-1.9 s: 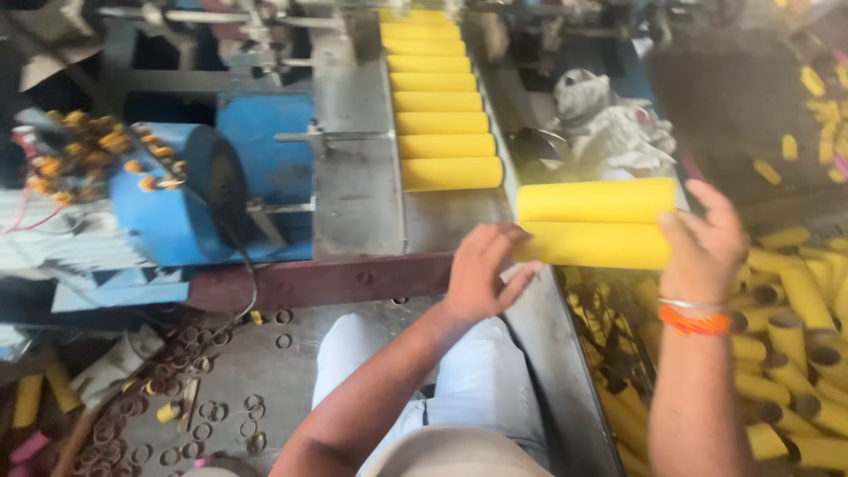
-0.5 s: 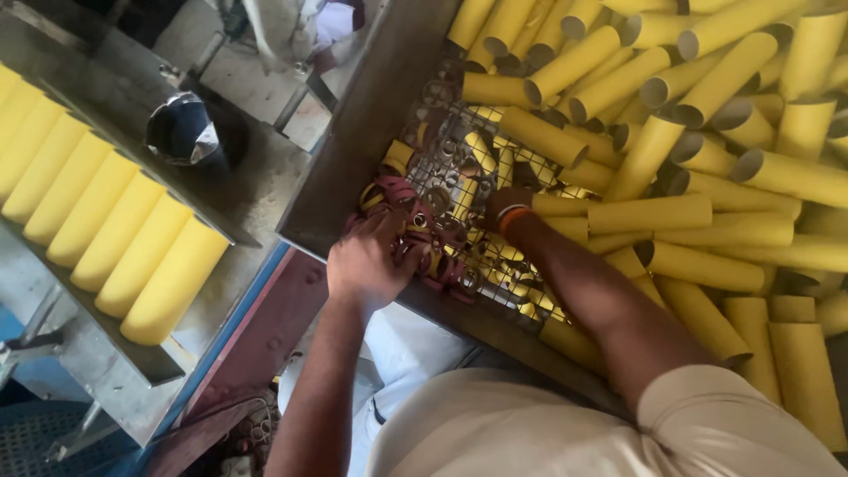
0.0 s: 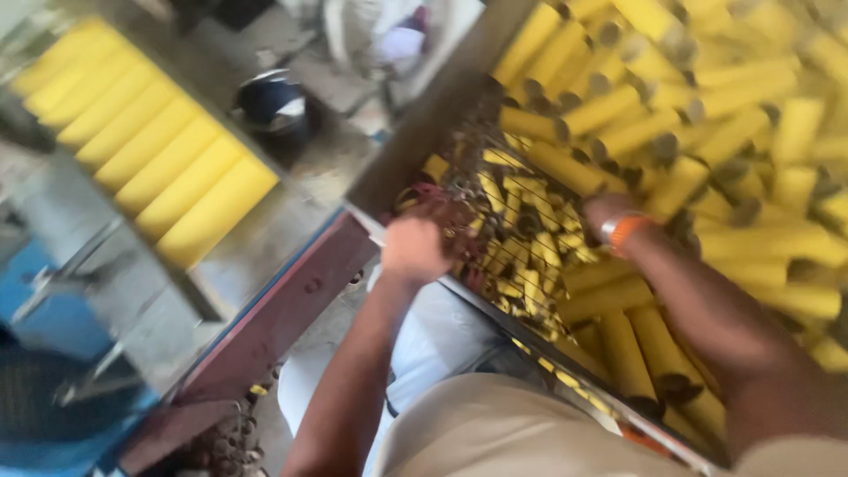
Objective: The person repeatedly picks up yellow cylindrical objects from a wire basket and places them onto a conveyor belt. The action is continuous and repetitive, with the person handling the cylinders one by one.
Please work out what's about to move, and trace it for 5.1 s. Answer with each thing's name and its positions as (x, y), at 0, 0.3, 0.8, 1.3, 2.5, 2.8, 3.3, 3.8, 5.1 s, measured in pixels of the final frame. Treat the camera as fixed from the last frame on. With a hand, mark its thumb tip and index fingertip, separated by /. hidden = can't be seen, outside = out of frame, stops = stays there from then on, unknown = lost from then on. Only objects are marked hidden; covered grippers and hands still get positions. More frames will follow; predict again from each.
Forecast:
pair of yellow tubes: (572, 172) (525, 154) (333, 197) (273, 232) (143, 143) stops
yellow tube: hidden hidden hidden hidden (521, 156) (525, 169) (388, 253) (239, 283) (193, 193)
yellow tube: hidden hidden hidden hidden (503, 192) (541, 200) (459, 280) (423, 263) (217, 219)
left hand: (472, 233)/(454, 205) (476, 285)/(470, 260) (284, 334)/(272, 331) (299, 264)/(230, 215) (462, 214)/(453, 194) (465, 224)/(453, 198) (405, 293)/(376, 207) (326, 273)/(284, 234) (465, 244)/(452, 238)
right hand: (603, 217)/(590, 205) (599, 137)/(586, 114) (369, 165)/(362, 141) (336, 176)/(314, 167) (562, 177)/(553, 166) (578, 164)/(583, 146) (474, 231)/(460, 207) (440, 229)/(431, 208) (566, 210)/(591, 188)

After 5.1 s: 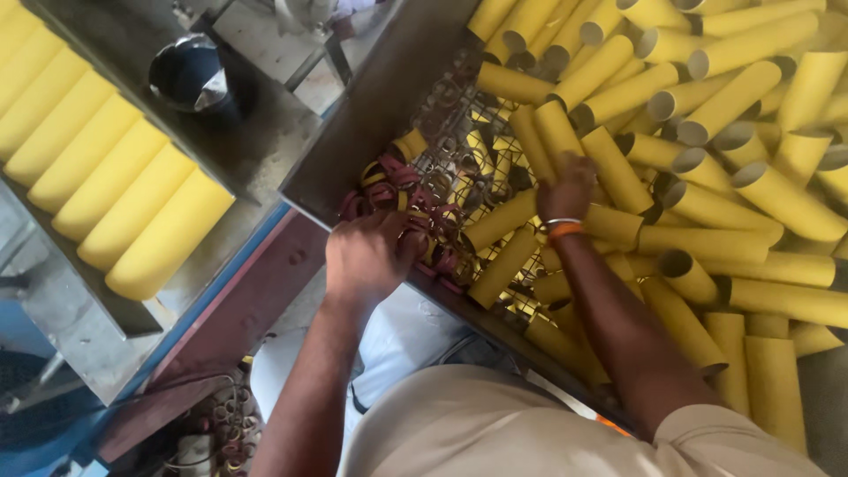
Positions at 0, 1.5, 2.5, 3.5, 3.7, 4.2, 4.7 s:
pair of yellow tubes: (547, 140) (268, 188) (126, 206) stops
pair of yellow tubes: (501, 245) (501, 245) (501, 245) (512, 250) (476, 182) (250, 255) (175, 256)
left hand: (416, 235)/(402, 229) (358, 361)/(350, 355) (362, 251)/(327, 195) (428, 250)/(420, 219) (412, 280)/(393, 238) (153, 376)/(142, 366) (188, 326)/(81, 292)
right hand: (538, 179)/(563, 154) (324, 143)/(311, 85) (535, 208)/(544, 189) (526, 208)/(512, 188) (547, 137)/(533, 103) (313, 181)/(289, 140) (195, 192)/(169, 174)

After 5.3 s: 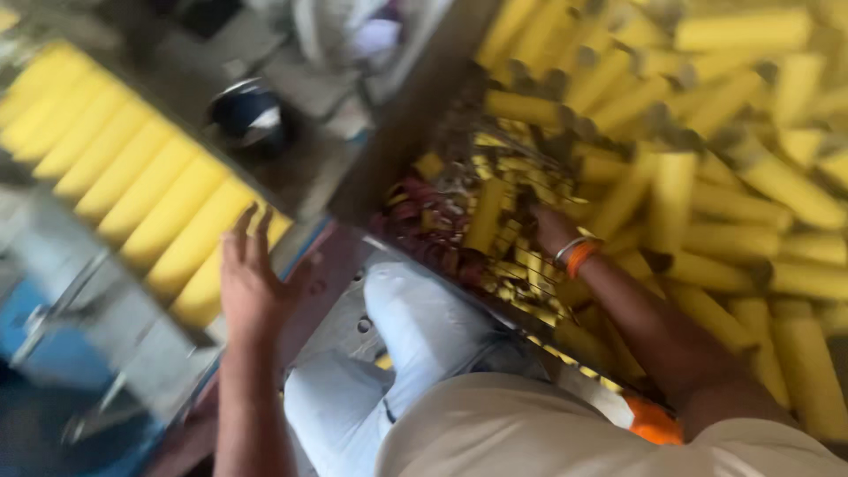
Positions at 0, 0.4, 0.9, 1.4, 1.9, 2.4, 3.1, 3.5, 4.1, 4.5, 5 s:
pair of yellow tubes: hidden hidden hidden (513, 132) (304, 238) (197, 280) (162, 268) stops
pair of yellow tubes: hidden hidden hidden hidden hidden hidden hidden hidden (501, 271) (435, 158) (291, 265)
left hand: (321, 260)/(275, 211) (456, 238)/(442, 200) (449, 235)/(439, 218) (459, 269)/(449, 241) (317, 371)/(294, 367) (256, 292)/(171, 281) (390, 256)/(360, 225) (427, 250)/(409, 220) (423, 248)/(409, 227) (399, 327)/(387, 307) (275, 377)/(267, 386)
right hand: (519, 220)/(519, 208) (545, 187)/(533, 163) (533, 176)/(527, 160) (578, 114)/(577, 89) (361, 160)/(350, 163) (206, 216)/(213, 209) (507, 236)/(514, 224) (496, 221)/(495, 195) (501, 237)/(483, 230) (514, 120)/(500, 100) (345, 190)/(329, 163)

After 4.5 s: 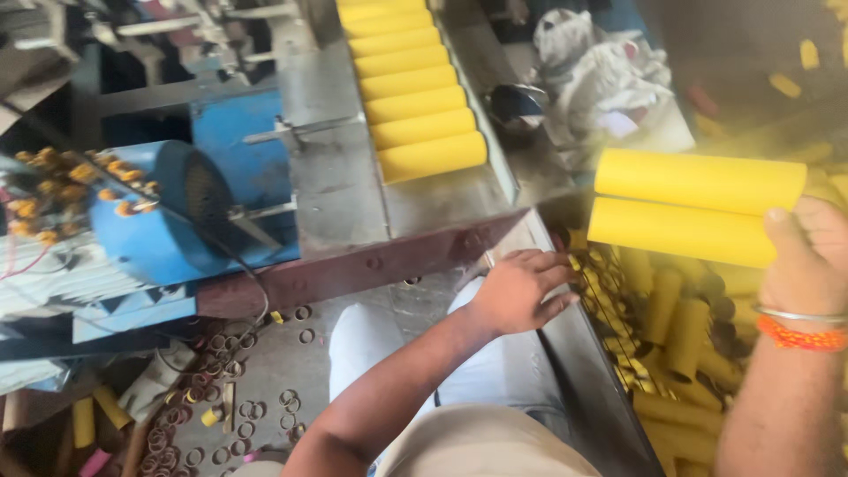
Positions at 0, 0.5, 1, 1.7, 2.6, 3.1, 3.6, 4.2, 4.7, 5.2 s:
pair of yellow tubes: (696, 205) (555, 197) (458, 170) (452, 138) stops
pair of yellow tubes: hidden hidden hidden hidden hidden (598, 289) (621, 281) (654, 206) (437, 174) (395, 151)
left hand: (569, 299)/(569, 279) (480, 258)/(464, 261) (459, 211)/(442, 158) (598, 272)/(601, 240) (593, 276)/(590, 256) (592, 284)/(572, 273) (590, 279)/(567, 267) (597, 255)/(584, 182) (456, 217)/(440, 128) (494, 214)/(494, 146)
right hand: (766, 222)/(764, 203) (630, 179)/(633, 156) (487, 146)/(484, 124) (636, 296)/(648, 294) (623, 299)/(623, 285) (594, 307)/(621, 274) (578, 298)/(597, 293) (727, 230)/(725, 221) (485, 157)/(477, 138) (628, 300)/(631, 292)

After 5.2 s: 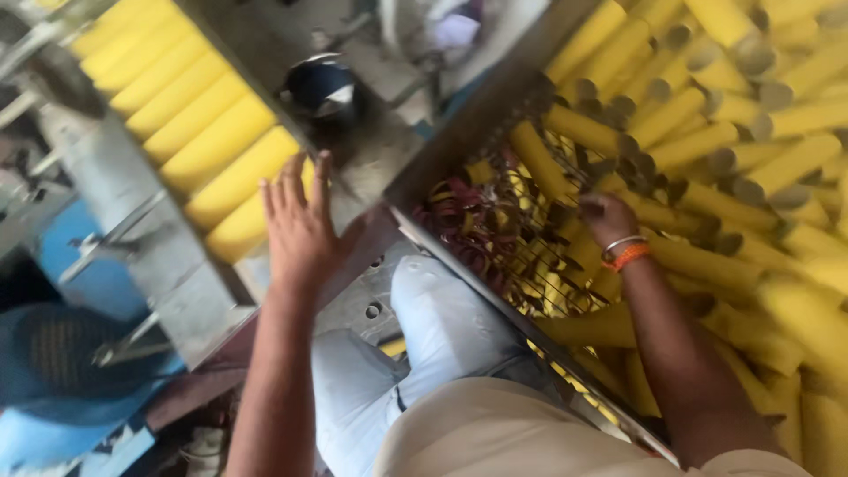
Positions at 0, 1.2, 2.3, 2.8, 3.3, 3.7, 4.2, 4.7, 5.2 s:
pair of yellow tubes: (254, 196) (207, 139) (207, 139) (207, 139) (207, 139) (207, 139) (207, 139) (207, 139) hidden
pair of yellow tubes: hidden (593, 237) (250, 219) (235, 181) stops
pair of yellow tubes: hidden hidden hidden hidden (604, 180) (554, 172) (335, 241) (295, 215) (230, 210)
left hand: (374, 223)/(331, 157) (513, 241)/(497, 203) (367, 231)/(329, 194) (516, 249)/(506, 222) (524, 242)/(509, 220) (502, 261)/(487, 231) (339, 303)/(272, 274) (320, 250)/(280, 206) (511, 272)/(498, 226)
right hand: (575, 208)/(576, 197) (623, 205)/(621, 191) (568, 195)/(571, 186) (553, 188)/(574, 175) (631, 155)/(635, 133) (624, 145)/(635, 109) (411, 171)/(401, 132) (412, 177)/(406, 167) (628, 208)/(654, 191)

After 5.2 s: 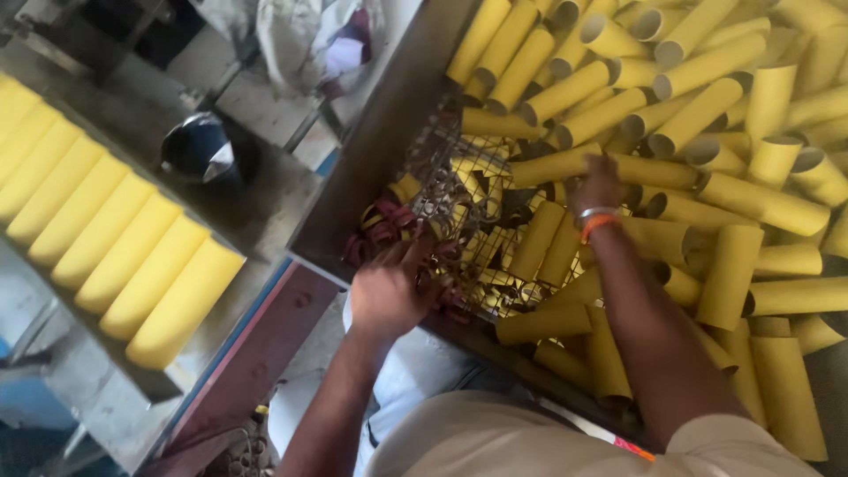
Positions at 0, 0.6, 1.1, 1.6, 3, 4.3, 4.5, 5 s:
pair of yellow tubes: hidden (535, 177) (515, 209) (230, 307) (112, 297) stops
pair of yellow tubes: (549, 244) (549, 244) hidden hidden (527, 251) (394, 185) (296, 240) (183, 311)
left hand: (444, 276)/(421, 233) (440, 274)/(423, 252) (456, 285)/(441, 256) (302, 385)/(282, 378) (405, 282)/(392, 259) (353, 372)/(313, 351) (292, 402)/(243, 396) (237, 337)/(162, 325)
right hand: (562, 178)/(582, 157) (563, 144)/(596, 135) (556, 179)/(553, 168) (358, 199)/(360, 155) (528, 219)/(531, 199) (459, 164)/(448, 140) (341, 200)/(327, 168) (191, 249)/(173, 234)

